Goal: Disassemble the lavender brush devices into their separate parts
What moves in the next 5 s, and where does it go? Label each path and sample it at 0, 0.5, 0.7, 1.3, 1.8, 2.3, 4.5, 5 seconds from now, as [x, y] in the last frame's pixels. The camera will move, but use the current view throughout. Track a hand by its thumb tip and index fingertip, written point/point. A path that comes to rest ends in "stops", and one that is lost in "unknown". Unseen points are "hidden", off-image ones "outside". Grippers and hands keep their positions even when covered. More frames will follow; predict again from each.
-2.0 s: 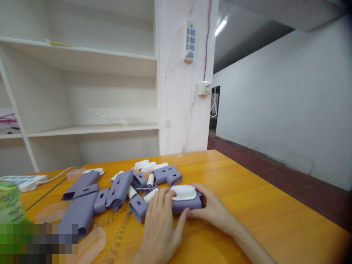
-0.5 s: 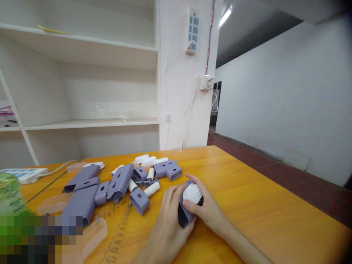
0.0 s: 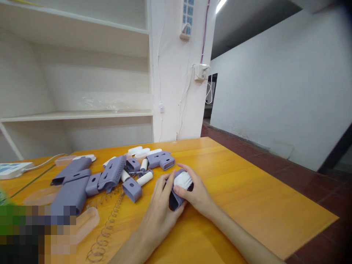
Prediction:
lavender perforated brush housing: [178, 193] [177, 191] [177, 190] [185, 181] [188, 183] [188, 196] [203, 201] [202, 199]
white oval brush head: [183, 181] [183, 180] [184, 180] [179, 172] [177, 177] [175, 190] [188, 204] [190, 202]
left hand: [180, 198]/[178, 172] [181, 197]/[178, 170] [182, 197]/[179, 170] [172, 179]/[173, 177] [170, 179]/[173, 171] [181, 201]/[177, 170] [204, 212]/[185, 182] [206, 208]/[186, 183]
right hand: [174, 188]/[179, 166] [174, 187]/[178, 166] [175, 186]/[180, 165] [191, 164]/[187, 163] [191, 163]/[179, 177] [186, 168]/[178, 180] unknown

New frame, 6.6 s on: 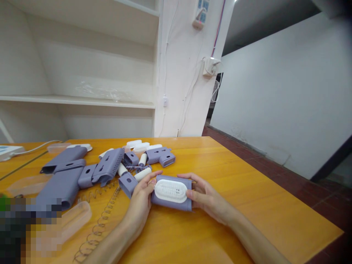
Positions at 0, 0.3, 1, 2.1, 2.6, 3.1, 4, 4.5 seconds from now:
lavender perforated brush housing: [173, 199] [173, 204] [171, 205] [187, 192] [184, 185] [176, 178] [176, 182] [176, 182]
white oval brush head: [171, 191] [170, 194] [167, 193] hidden [184, 202] [183, 187] [184, 192] [184, 192]
left hand: [162, 181]/[162, 171] [160, 181]/[161, 172] [156, 183]/[160, 176] [188, 226]/[196, 191] [180, 205]/[180, 203] [172, 203]/[175, 191] [188, 204]/[178, 195] [188, 201]/[178, 193]
right hand: [188, 192]/[182, 178] [188, 195]/[185, 184] [185, 196]/[182, 185] [196, 177]/[199, 177] [190, 167]/[191, 173] [181, 156]/[183, 168] [179, 158]/[181, 167] [179, 160]/[181, 169]

